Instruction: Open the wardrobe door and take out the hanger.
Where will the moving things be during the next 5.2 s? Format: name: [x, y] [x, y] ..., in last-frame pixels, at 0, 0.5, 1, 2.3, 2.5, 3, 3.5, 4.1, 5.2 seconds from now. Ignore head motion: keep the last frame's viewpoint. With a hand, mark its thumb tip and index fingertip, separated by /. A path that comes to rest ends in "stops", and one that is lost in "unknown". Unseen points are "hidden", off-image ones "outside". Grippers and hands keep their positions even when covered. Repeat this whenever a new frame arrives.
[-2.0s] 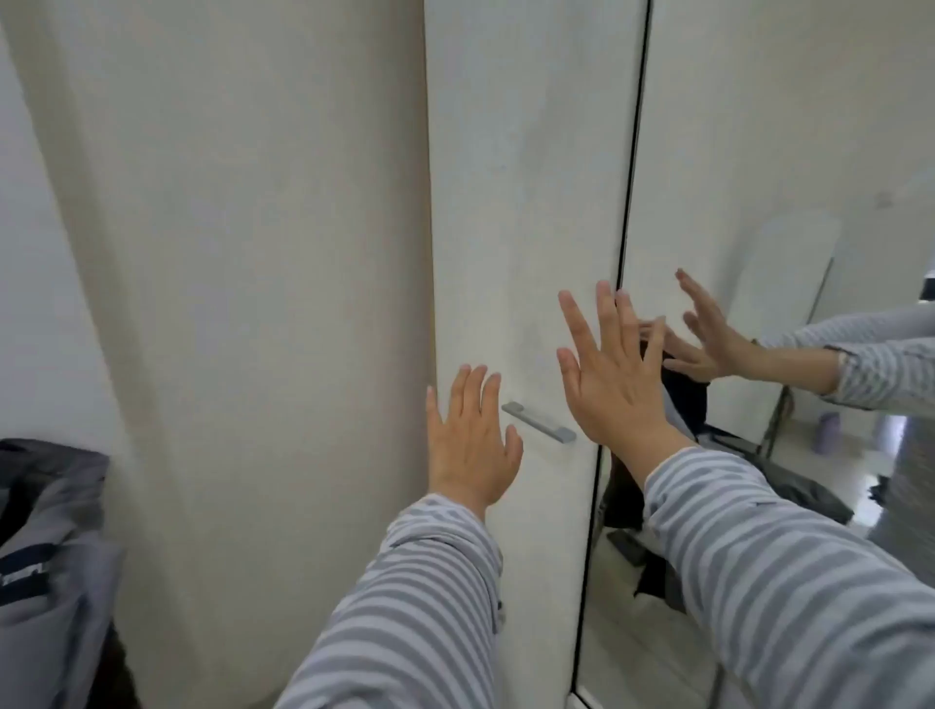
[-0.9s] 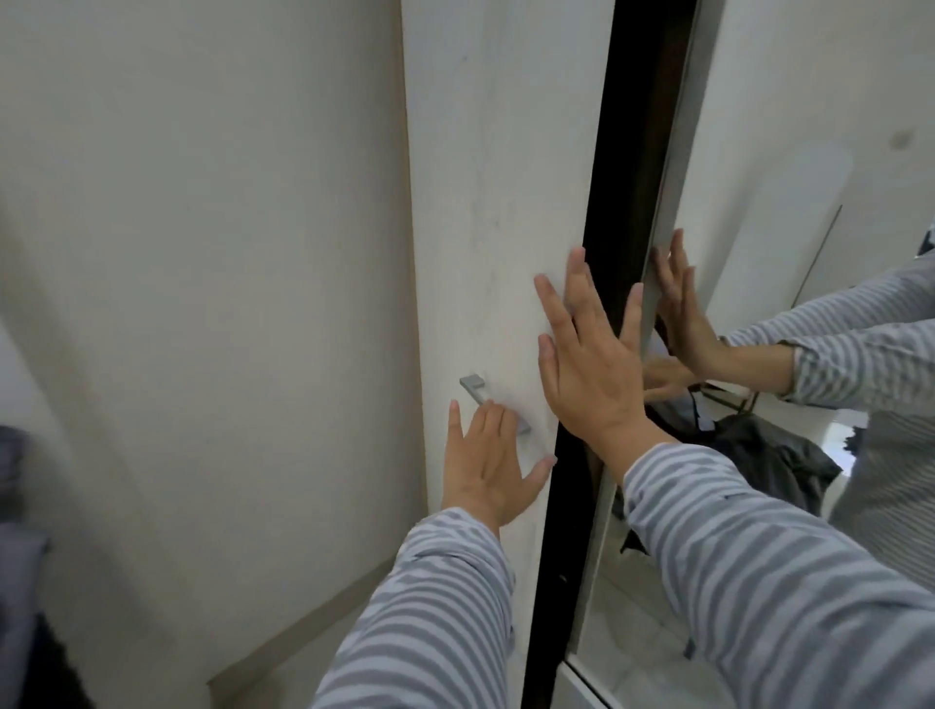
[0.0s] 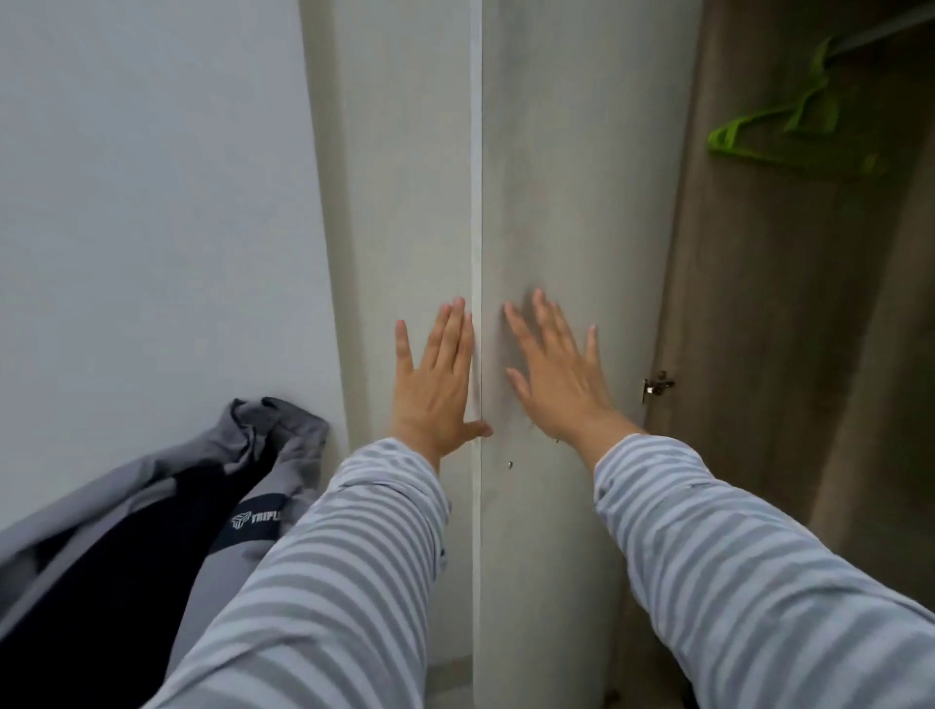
white wardrobe door: [570, 336] [557, 307] [625, 150] stops
green plastic hanger: [789, 134] [789, 134] [789, 134] [789, 134] [786, 129] [808, 122] [805, 130] [818, 129] [792, 179]
green plastic hanger: [801, 139] [801, 139] [801, 139] [801, 139] [801, 139] [816, 124] [811, 122] [933, 93] outside
left hand: [497, 418]/[461, 308] [441, 369]/[412, 294] [433, 352]/[402, 293] [705, 206]/[712, 184] [743, 157]/[747, 130] [773, 122]/[769, 130] [780, 123]/[787, 145] [777, 132]/[772, 153] [763, 186]/[759, 207]
right hand: [508, 361]/[515, 296] [476, 353]/[474, 295] [472, 344]/[464, 292] [768, 239]/[784, 195] [780, 204]/[792, 155] [804, 162]/[782, 156] [800, 103]/[799, 141] [919, 113]/[899, 144] outside

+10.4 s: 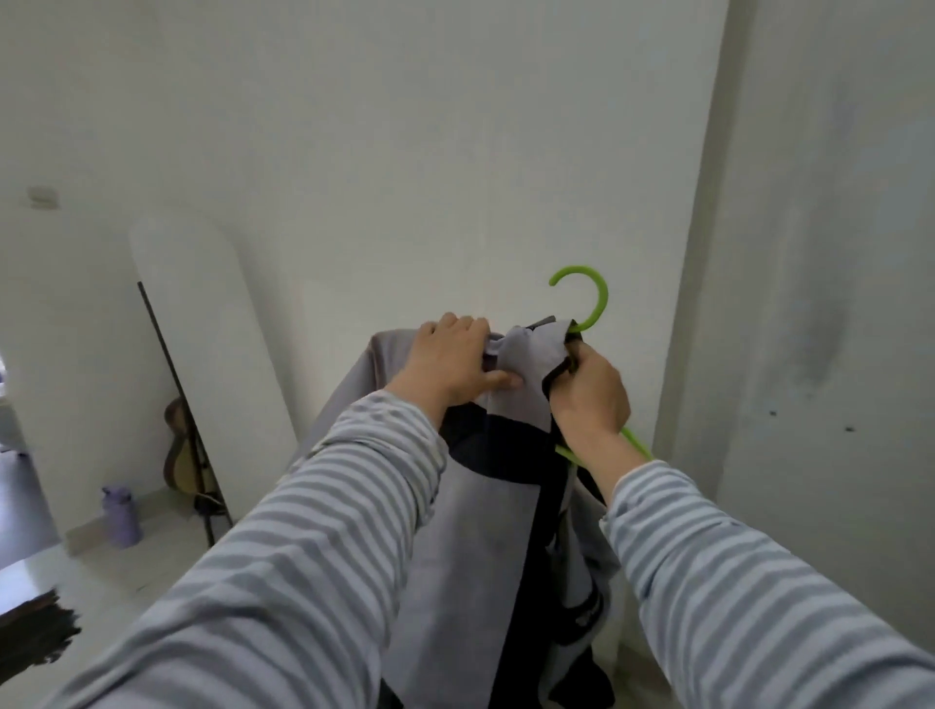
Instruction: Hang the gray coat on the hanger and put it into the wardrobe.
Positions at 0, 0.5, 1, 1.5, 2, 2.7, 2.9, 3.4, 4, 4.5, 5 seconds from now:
green plastic hanger: [570, 380] [654, 346] [668, 318] [598, 346] [700, 258] [775, 320] [769, 337] [860, 327] outside outside outside
gray jacket with navy stripe: [482, 504] [536, 494] [583, 478] [614, 489] [674, 470] [734, 489] [735, 500] [820, 523] outside outside outside
left hand: [520, 374]/[483, 338] [588, 312]/[545, 301] [601, 293]/[550, 292] [547, 338]/[504, 339] [645, 303]/[598, 304] [616, 258]/[625, 277] [612, 242]/[611, 261] [659, 293]/[649, 311] [864, 290]/[808, 302] outside outside
right hand: [563, 352]/[557, 358] [632, 437]/[657, 429] [757, 421]/[744, 430] [796, 299]/[781, 318] [710, 292]/[712, 289] [819, 303]/[795, 254] [840, 316]/[804, 267] outside/[923, 243] outside outside outside

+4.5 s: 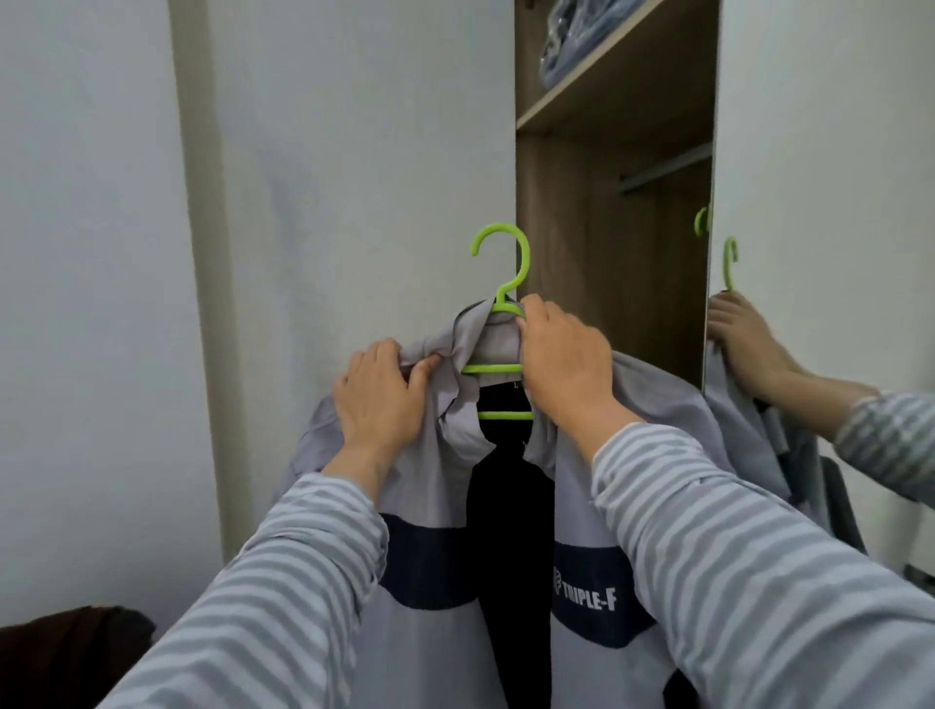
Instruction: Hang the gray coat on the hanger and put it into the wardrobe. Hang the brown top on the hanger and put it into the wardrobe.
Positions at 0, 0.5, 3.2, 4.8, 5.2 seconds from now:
green plastic hanger: [498, 365] [570, 361] [677, 185] [631, 193] [631, 193]
green plastic hanger: [701, 222] [701, 222] [789, 217] [622, 379] [401, 512]
gray jacket with navy stripe: [504, 526] [531, 451] [602, 313] [558, 405] [558, 405]
left hand: [430, 353]/[400, 371] [521, 349]/[502, 359] [652, 197]/[654, 200] [587, 340]/[603, 351] [425, 418]/[430, 436]
right hand: [522, 316]/[528, 316] [596, 325]/[598, 320] [733, 215]/[758, 209] unknown

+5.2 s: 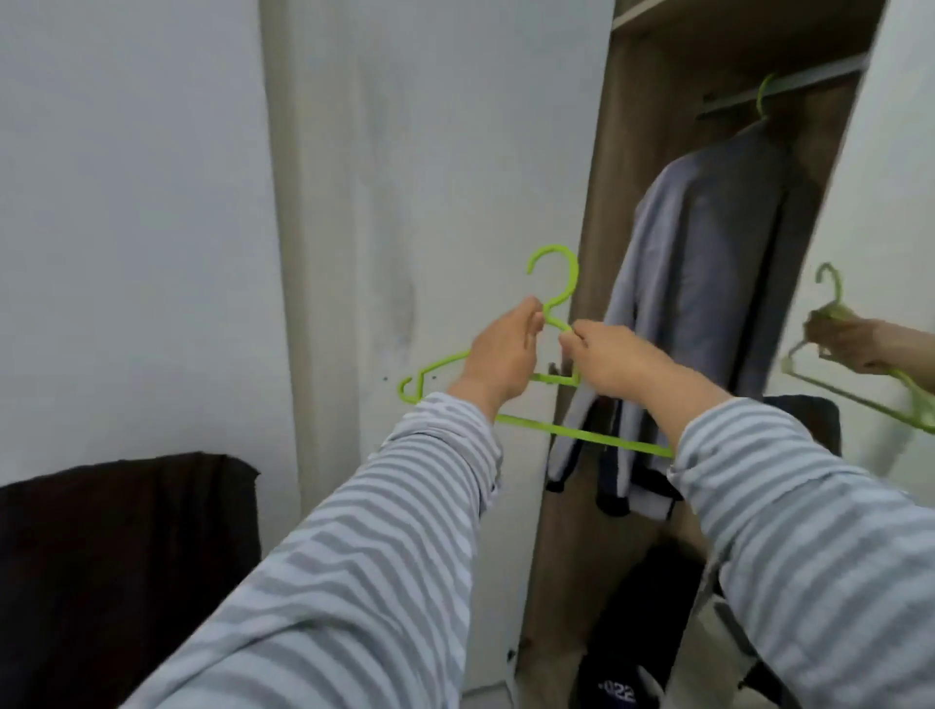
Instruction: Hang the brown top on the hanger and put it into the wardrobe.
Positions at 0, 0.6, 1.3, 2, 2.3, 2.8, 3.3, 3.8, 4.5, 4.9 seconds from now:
green plastic hanger: [544, 380] [115, 567] [166, 523] [157, 530] [143, 560] [184, 574] [258, 517] [253, 506] [248, 442] [233, 449]
brown top: [124, 570] [124, 570] [124, 570] [98, 580] [49, 620] outside outside outside outside outside
left hand: [534, 314]/[533, 331] [56, 538]/[67, 547] [66, 487]/[28, 491] [28, 483]/[49, 482] outside/[9, 517] [11, 555]/[25, 568] [25, 497]/outside outside outside outside
right hand: [559, 334]/[568, 354] [136, 482]/[150, 515] [173, 464]/[187, 481] [149, 465]/[190, 497] [144, 481]/[186, 518] [183, 485]/[227, 526] [264, 438]/[292, 487] [266, 426]/[289, 478] [267, 357]/[288, 413] [246, 359]/[273, 410]

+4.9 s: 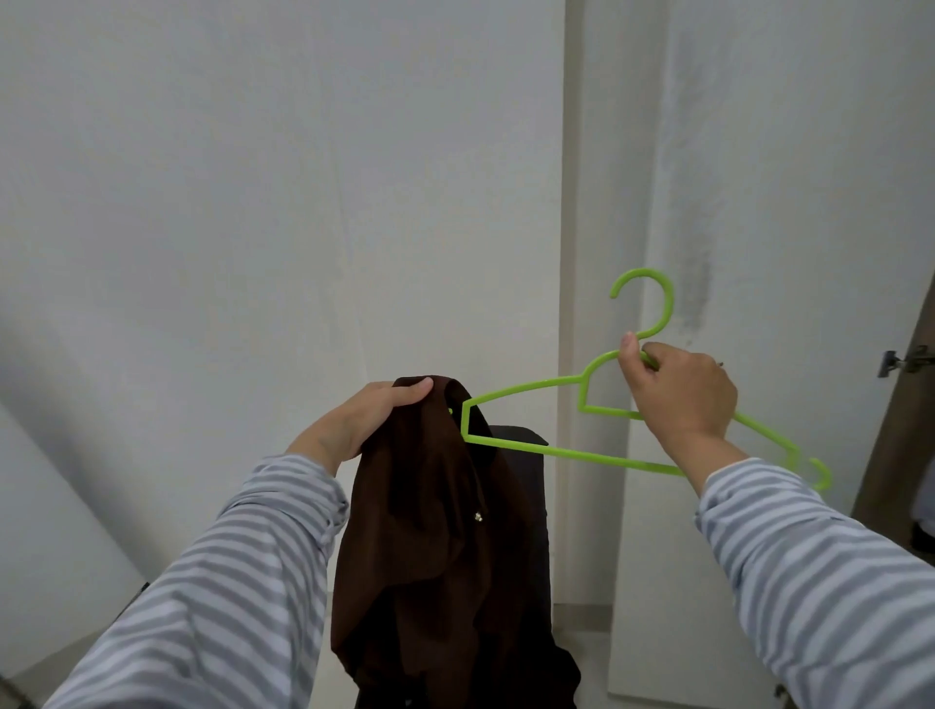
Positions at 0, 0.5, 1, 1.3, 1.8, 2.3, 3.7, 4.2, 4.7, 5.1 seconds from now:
green plastic hanger: [621, 414] [553, 422] [546, 418] [530, 420] [528, 418] [476, 381] [539, 330] [657, 330] [760, 341] [826, 325]
brown top: [435, 548] [473, 520] [500, 516] [486, 517] [484, 515] [477, 502] [552, 471] [655, 486] [731, 507] [810, 530]
left hand: [435, 385]/[436, 408] [499, 347]/[499, 364] [514, 320]/[516, 338] [510, 341]/[517, 357] [510, 344]/[480, 362] [445, 322]/[422, 346] [515, 278]/[505, 310] [608, 260]/[613, 294] [619, 283]/[625, 315] [709, 388]/[657, 337]
right hand: [634, 335]/[654, 382] [558, 344]/[583, 392] [524, 337]/[543, 390] [529, 355]/[524, 383] [541, 393]/[534, 409] [577, 428]/[595, 435] [598, 329]/[615, 295] [664, 312]/[657, 305] [813, 298]/[814, 298] [897, 285]/[902, 288]

